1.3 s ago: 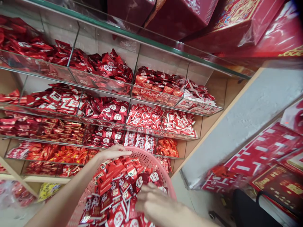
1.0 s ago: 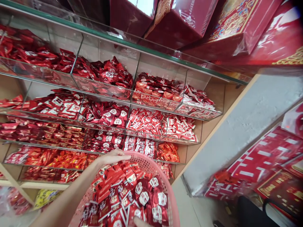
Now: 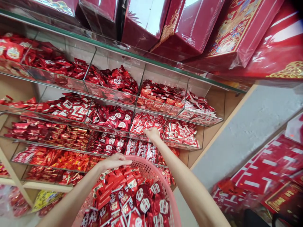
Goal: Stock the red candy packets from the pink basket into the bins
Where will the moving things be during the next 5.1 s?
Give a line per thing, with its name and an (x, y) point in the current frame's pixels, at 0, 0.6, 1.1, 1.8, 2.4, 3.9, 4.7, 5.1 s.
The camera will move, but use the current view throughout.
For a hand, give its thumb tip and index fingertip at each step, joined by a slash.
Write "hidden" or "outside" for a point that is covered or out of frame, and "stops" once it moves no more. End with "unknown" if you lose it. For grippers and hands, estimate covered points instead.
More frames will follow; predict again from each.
pink plastic basket of candy: (128, 201) (126, 204) (123, 208) (124, 206) (126, 198) (124, 207) (124, 207) (128, 199)
red and white candy packet: hidden (149, 133) (129, 194) hidden hidden hidden hidden hidden
left hand: (131, 162)/(126, 169) (131, 159)/(125, 166) (132, 154)/(125, 153) (133, 157)/(125, 156) (134, 154)/(125, 155) (133, 154)/(123, 155) (132, 156)/(123, 157) (130, 156)/(123, 156)
right hand: (144, 130)/(146, 135) (152, 131)/(150, 136) (138, 189)/(137, 197) outside (144, 165)/(147, 173) (142, 176)/(142, 179) outside (138, 155)/(138, 156)

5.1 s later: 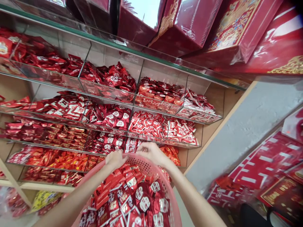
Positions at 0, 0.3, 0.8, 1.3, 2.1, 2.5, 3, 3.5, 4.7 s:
pink plastic basket of candy: (127, 199) (127, 192) (125, 192) (125, 195) (119, 216) (120, 218) (121, 213) (126, 203) (126, 194)
red and white candy packet: hidden hidden (138, 123) (136, 147) (141, 198) hidden hidden hidden hidden
right hand: (136, 154)/(137, 156) (142, 125)/(142, 126) (139, 120)/(138, 123) (146, 155)/(141, 148) (145, 199)/(139, 195) outside outside (118, 220)/(124, 214) (140, 132)/(140, 130)

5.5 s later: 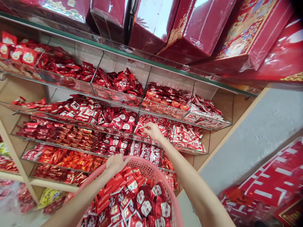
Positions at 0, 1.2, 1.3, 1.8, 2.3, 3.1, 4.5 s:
pink plastic basket of candy: (128, 201) (125, 215) (125, 216) (125, 213) (127, 205) (128, 194) (125, 194)
red and white candy packet: (142, 130) (140, 204) (139, 207) outside hidden hidden hidden
right hand: (145, 129)/(143, 130) (140, 194)/(138, 195) (138, 199)/(136, 199) outside outside (145, 127)/(145, 126) (145, 119)/(142, 122)

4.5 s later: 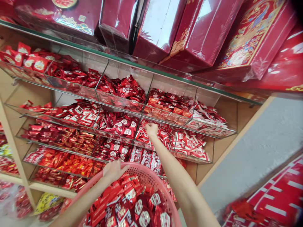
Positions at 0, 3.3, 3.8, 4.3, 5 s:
pink plastic basket of candy: (124, 203) (126, 203) (125, 203) (126, 213) (124, 219)
red and white candy packet: hidden hidden (158, 139) (134, 178) (127, 180)
left hand: (128, 165)/(120, 165) (128, 162)/(119, 163) (129, 163)/(120, 163) (131, 162)/(129, 165) (130, 173)/(129, 174)

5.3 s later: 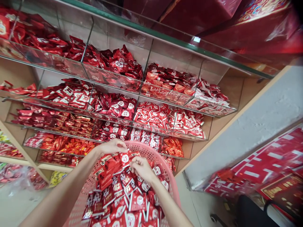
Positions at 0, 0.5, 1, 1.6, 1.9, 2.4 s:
pink plastic basket of candy: (125, 190) (126, 189) (126, 191) (120, 202) (120, 201) (122, 197)
red and white candy packet: (125, 158) (126, 160) (128, 158) (136, 168) (148, 225) outside
left hand: (128, 151)/(127, 153) (128, 151)/(127, 153) (128, 151)/(127, 152) (132, 145)/(128, 152) (131, 144)/(127, 152) (130, 144)/(126, 146)
right hand: (131, 164)/(132, 168) (133, 165)/(133, 169) (135, 162)/(135, 166) (145, 167)/(145, 172) (156, 213)/(160, 219) outside

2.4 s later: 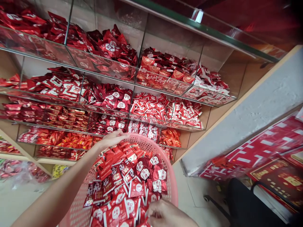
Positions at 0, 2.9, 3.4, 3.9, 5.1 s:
pink plastic basket of candy: (121, 186) (119, 172) (127, 170) (125, 164) (123, 167)
left hand: (127, 136)/(123, 139) (122, 136)/(119, 135) (130, 130)/(123, 124) (130, 129)/(126, 121) (130, 129)/(126, 122)

